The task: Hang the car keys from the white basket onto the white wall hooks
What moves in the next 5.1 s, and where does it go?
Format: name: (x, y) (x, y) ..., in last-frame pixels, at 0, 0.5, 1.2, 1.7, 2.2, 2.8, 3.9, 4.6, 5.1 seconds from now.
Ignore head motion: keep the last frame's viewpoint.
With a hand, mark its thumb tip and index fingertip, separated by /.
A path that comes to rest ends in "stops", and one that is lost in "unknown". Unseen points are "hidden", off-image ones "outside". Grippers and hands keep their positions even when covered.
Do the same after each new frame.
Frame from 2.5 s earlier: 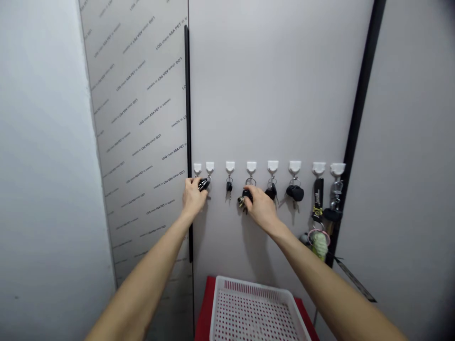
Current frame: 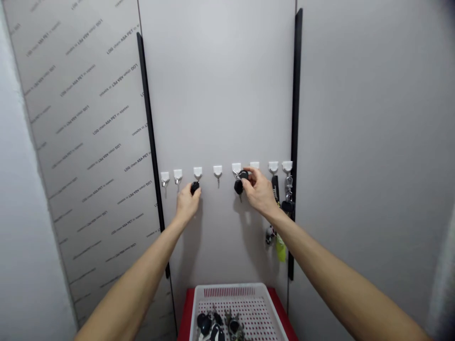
small black keys on a ring: (195, 188) (214, 216) (231, 304) stops
black car keys with red-marked fob: (240, 183) (226, 241) (268, 331) (268, 331) (268, 331) hidden hidden hidden hidden
bunch of round-headed black keys: (257, 191) (257, 191) (257, 191) (257, 176) (263, 190) (256, 166) hidden hidden hidden
black strap keychain with neon green tag: (279, 232) (279, 232) (284, 223) (284, 206) (256, 278) (249, 320) (253, 326) stops
keys on a silver carabiner: (288, 196) (288, 196) (288, 196) (288, 196) (288, 196) (288, 196) (263, 268) (260, 311) hidden
left hand: (199, 189)/(199, 191) (216, 220)/(215, 220) (251, 224)/(245, 213) (262, 180)/(255, 169) (255, 200)/(249, 186) (259, 166)/(255, 171) unknown
right hand: (245, 180)/(243, 171) (234, 231)/(225, 232) (283, 208)/(282, 200) (284, 177)/(282, 182) (259, 237)/(258, 243) (251, 295)/(244, 292) (265, 266)/(262, 267) (259, 315)/(258, 307) (251, 271)/(256, 293)

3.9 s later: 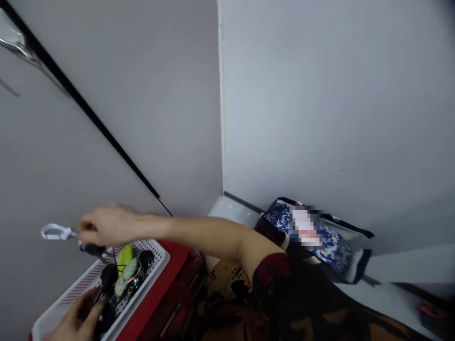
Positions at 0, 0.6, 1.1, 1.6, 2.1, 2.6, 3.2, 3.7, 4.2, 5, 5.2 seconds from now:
keys on a silver carabiner: (80, 240) (122, 261) hidden hidden hidden (106, 286) (84, 288) (57, 219) (51, 101) (74, 117) (74, 117)
right hand: (75, 239)/(80, 239) (118, 270)/(121, 259) (65, 258)/(94, 266) outside outside (108, 267)/(110, 261) (91, 285)/(84, 283) (20, 216)/(32, 222) outside/(12, 87) (94, 223)/(89, 219) (112, 265)/(111, 263)

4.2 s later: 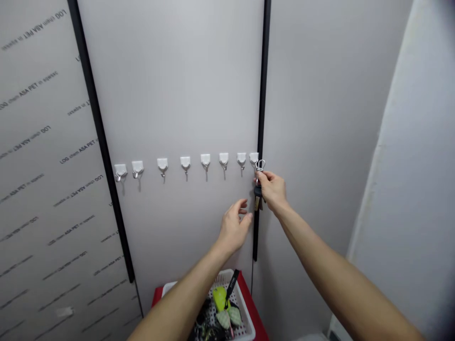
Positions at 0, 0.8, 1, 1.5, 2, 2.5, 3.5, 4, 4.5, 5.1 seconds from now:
black strap keychain with neon green tag: (225, 306) (225, 306) (225, 306) (217, 305) (215, 289) (216, 295) (233, 253) (252, 224) stops
left hand: (248, 216)/(248, 202) (202, 295)/(204, 286) (198, 310)/(201, 300) (198, 313)/(201, 304) (216, 328)/(216, 315) (201, 292)/(203, 281) (230, 243)/(235, 246) (246, 207)/(247, 210) (242, 208)/(243, 211) (242, 211)/(245, 212)
right hand: (258, 173)/(254, 178) (235, 251)/(231, 245) (219, 291)/(216, 289) (224, 327)/(219, 311) (217, 276)/(216, 281) (220, 279)/(217, 283) (230, 216)/(226, 214) (248, 172)/(248, 179) (239, 173)/(242, 180) (237, 177)/(242, 184)

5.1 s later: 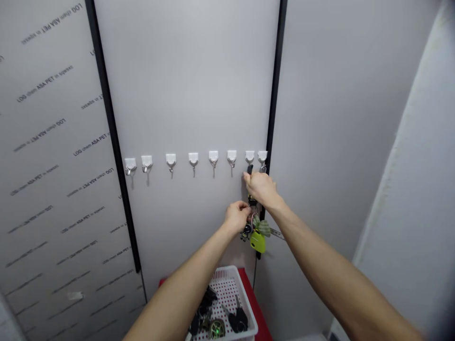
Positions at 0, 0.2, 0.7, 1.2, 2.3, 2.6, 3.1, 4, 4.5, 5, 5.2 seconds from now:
black car keys with red-marked fob: (237, 319) (237, 319) (237, 319) (237, 319) (237, 319) (237, 319) (237, 319) (237, 319) (228, 320) stops
bunch of round-headed black keys: (209, 297) (209, 297) (209, 297) (202, 296) (205, 277) (217, 248) (228, 171) (232, 180) stops
black strap keychain with neon green tag: (256, 224) (247, 216) stops
left hand: (249, 209)/(252, 209) (241, 214)/(244, 210) (185, 284)/(190, 281) (191, 304)/(193, 299) (206, 285)/(206, 269) (216, 252)/(216, 241) (229, 175)/(229, 173) (206, 305)/(210, 298) (207, 309)/(211, 301) stops
right hand: (245, 174)/(250, 182) (247, 187)/(252, 188) (210, 302)/(205, 292) (213, 294)/(212, 296) (212, 272)/(210, 277) (218, 240)/(217, 244) (235, 165)/(232, 163) (238, 315)/(230, 309) (232, 332)/(231, 327) (228, 328)/(229, 326) (230, 318)/(225, 316)

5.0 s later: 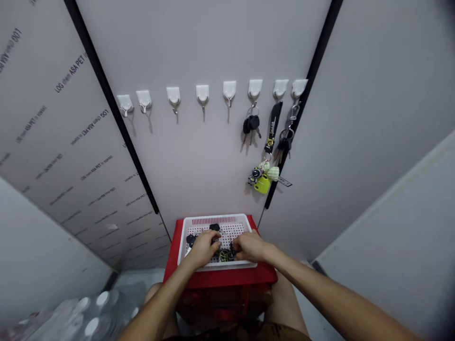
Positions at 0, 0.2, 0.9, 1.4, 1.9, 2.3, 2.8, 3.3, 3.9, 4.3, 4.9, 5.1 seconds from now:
small black keys on a ring: (215, 227) (215, 227) (215, 227) (215, 227) (215, 227) (215, 227) (215, 227) (215, 227) (215, 231) (210, 223) (201, 132) (199, 118)
black car keys with red-marked fob: (235, 249) (235, 247) (235, 240) (226, 219) (222, 188) (227, 133) (224, 125) (221, 130) stops
left hand: (219, 243)/(222, 238) (219, 243)/(222, 238) (224, 243)/(224, 233) (224, 220)/(228, 216) (219, 184)/(224, 186) (225, 143)/(227, 133) (218, 158)/(219, 150) (202, 240)/(204, 232) (204, 244)/(205, 238) (208, 231)/(208, 217) (194, 131)/(203, 132) (193, 119)/(202, 121)
right hand: (237, 255)/(237, 254) (239, 249)/(234, 247) (233, 231)/(230, 233) (228, 212)/(228, 213) (223, 184)/(225, 185) (233, 119)/(231, 119) (231, 111)/(227, 108) (220, 230)/(213, 225) (219, 232)/(215, 232) (210, 220)/(207, 224) (200, 117)/(197, 117) (202, 103)/(198, 104)

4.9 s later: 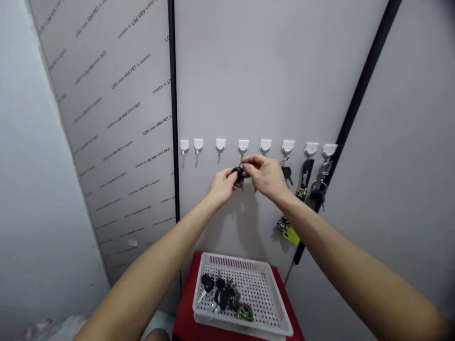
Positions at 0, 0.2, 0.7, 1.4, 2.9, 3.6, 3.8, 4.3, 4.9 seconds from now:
small bunch of black-headed keys: (207, 283) (207, 283) (207, 283) (207, 283) (207, 283) (207, 283) (207, 283) (210, 275) (215, 266)
small black keys on a ring: (239, 174) (238, 163) (241, 168) stops
keys with round green and gold charm: (243, 311) (243, 311) (243, 311) (227, 298) (221, 173) (218, 178) stops
left hand: (236, 175)/(243, 177) (235, 164)/(241, 167) (221, 215)/(225, 211) (219, 292)/(222, 286) (220, 163)/(223, 166) (211, 199)/(211, 197) (207, 246)/(209, 243) (209, 273)/(215, 269) (219, 270)/(223, 261)
right hand: (245, 166)/(240, 165) (246, 155)/(241, 154) (246, 199)/(240, 190) (229, 292)/(226, 289) (227, 155)/(223, 153) (230, 200)/(225, 194) (234, 264)/(227, 261) (218, 283)/(215, 281) (218, 262)/(217, 264)

